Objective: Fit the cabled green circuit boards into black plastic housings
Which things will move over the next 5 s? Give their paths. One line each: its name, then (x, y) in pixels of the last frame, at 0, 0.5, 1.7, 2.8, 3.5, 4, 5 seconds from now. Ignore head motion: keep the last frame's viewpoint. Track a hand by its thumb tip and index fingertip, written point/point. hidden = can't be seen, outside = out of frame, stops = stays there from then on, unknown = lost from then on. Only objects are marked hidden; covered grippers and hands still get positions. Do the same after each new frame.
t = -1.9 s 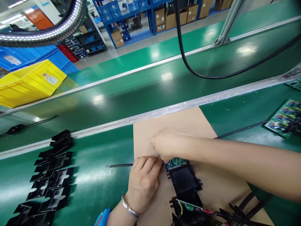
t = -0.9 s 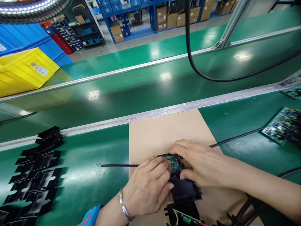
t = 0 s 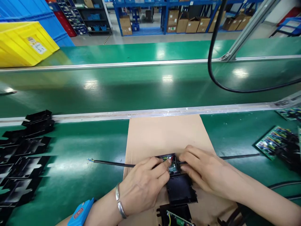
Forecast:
black housing with cabled circuit board: (169, 164) (169, 165) (169, 162) (160, 99) (100, 97) stops
black plastic housing: (181, 189) (181, 189) (181, 189) (181, 189) (181, 189) (180, 186) (178, 181)
cabled green circuit board: (180, 219) (180, 219) (180, 219) (180, 219) (180, 219) (184, 196) (178, 180)
left hand: (159, 182)/(168, 176) (162, 181)/(170, 176) (163, 183)/(176, 160) (133, 105)/(134, 102) outside/(180, 218) (186, 192)/(180, 198) (161, 187)/(165, 184)
right hand: (187, 165)/(181, 168) (184, 158)/(192, 167) (185, 163)/(183, 169) (212, 89)/(207, 87) (204, 221)/outside (197, 201)/(186, 198) (187, 181)/(185, 183)

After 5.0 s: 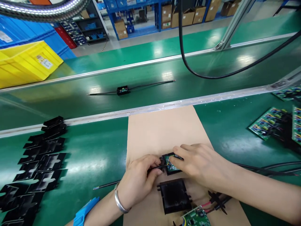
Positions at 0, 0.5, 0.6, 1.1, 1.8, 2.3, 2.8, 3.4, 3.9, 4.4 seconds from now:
black plastic housing: (171, 163) (173, 162) (173, 162) (171, 163) (171, 163) (171, 161) (169, 162) (170, 161) (169, 161) (179, 159)
cabled green circuit board: (173, 163) (172, 162) (171, 163) (170, 164) (170, 163) (170, 160) (170, 158) (170, 163) (169, 162) (179, 157)
left hand: (158, 170)/(161, 167) (166, 174)/(166, 151) (166, 174)/(166, 152) (159, 167)/(160, 171) (163, 163)/(163, 173) (163, 159)/(164, 170) (161, 168)/(164, 171) (163, 162)/(168, 157) (163, 161)/(168, 157) (172, 180)/(188, 166)
right hand: (180, 163)/(178, 165) (179, 158)/(177, 162) (179, 159)/(177, 162) (177, 162)/(174, 168) (177, 163)/(172, 168) (176, 162)/(169, 164) (180, 164)/(177, 171) (172, 155)/(178, 160) (170, 158)/(172, 159) (197, 175)/(188, 153)

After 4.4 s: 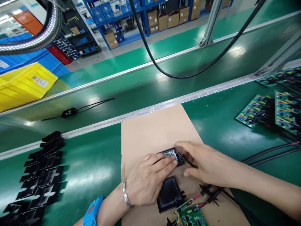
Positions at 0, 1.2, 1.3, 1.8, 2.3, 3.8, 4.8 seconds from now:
left hand: (165, 179)/(179, 163) (164, 174)/(172, 169) (162, 175)/(173, 168) (166, 175)/(173, 172) (164, 178)/(171, 176) (162, 180)/(176, 160) (162, 179)/(180, 161)
right hand: (189, 171)/(179, 151) (182, 154)/(189, 158) (182, 153)/(189, 158) (186, 156)/(182, 160) (188, 155)/(183, 159) (186, 156)/(181, 157) (186, 154)/(184, 159)

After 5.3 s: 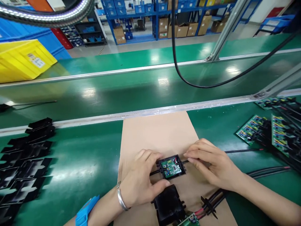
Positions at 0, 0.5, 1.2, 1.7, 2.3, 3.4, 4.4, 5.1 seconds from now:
black plastic housing: (171, 167) (170, 169) (179, 173) (184, 176) (184, 174) (190, 170) (146, 92) (96, 116)
cabled green circuit board: (171, 167) (170, 170) (180, 175) (185, 176) (184, 174) (189, 170) (146, 92) (96, 116)
cabled green circuit board: (188, 220) (188, 220) (188, 220) (188, 220) (188, 220) (188, 220) (188, 220) (166, 181)
left hand: (166, 184)/(165, 159) (165, 180)/(167, 160) (163, 177)/(165, 155) (166, 177)/(167, 164) (166, 181)/(172, 165) (163, 176)/(164, 151) (143, 100)/(139, 86) (167, 193)/(162, 204)
right hand: (193, 159)/(184, 157) (177, 158)/(179, 157) (165, 168)/(167, 157) (191, 169)/(184, 168) (180, 166)/(176, 162) (176, 167)/(168, 159) (203, 98)/(199, 89) (184, 182)/(182, 187)

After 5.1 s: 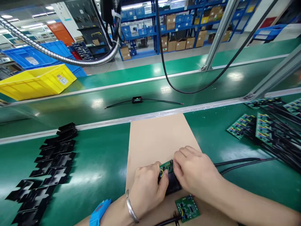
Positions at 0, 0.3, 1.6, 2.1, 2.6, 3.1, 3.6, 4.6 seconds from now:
black plastic housing: (173, 182) (173, 182) (163, 185) (163, 184) (162, 182) (163, 181) (167, 180) (168, 180)
cabled green circuit board: (166, 168) (160, 169) (163, 184) (162, 184) (162, 182) (162, 181) (166, 181) (168, 179)
left hand: (166, 171)/(162, 180) (163, 172)/(163, 180) (164, 199)/(162, 177) (164, 199)/(161, 177) (149, 189)/(149, 190) (148, 185)/(154, 187) (151, 184)/(156, 177) (160, 192)/(171, 184)
right hand: (178, 163)/(177, 167) (173, 173)/(167, 172) (168, 181)/(168, 185) (170, 177)/(167, 181) (166, 179)/(167, 186) (166, 179)/(166, 186) (178, 180)/(165, 182) (178, 175)/(186, 188)

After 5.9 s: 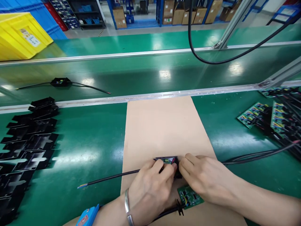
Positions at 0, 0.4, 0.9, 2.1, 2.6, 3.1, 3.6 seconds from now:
left hand: (169, 180)/(176, 166) (162, 182)/(175, 168) (171, 185)/(177, 170) (164, 184)/(176, 174) (168, 180)/(176, 175) (174, 183)/(178, 168) (139, 175)/(148, 161)
right hand: (188, 172)/(185, 175) (190, 166)/(180, 163) (186, 166)/(181, 168) (190, 165)/(182, 167) (182, 172)/(169, 155) (179, 173)/(171, 155) (204, 165)/(195, 151)

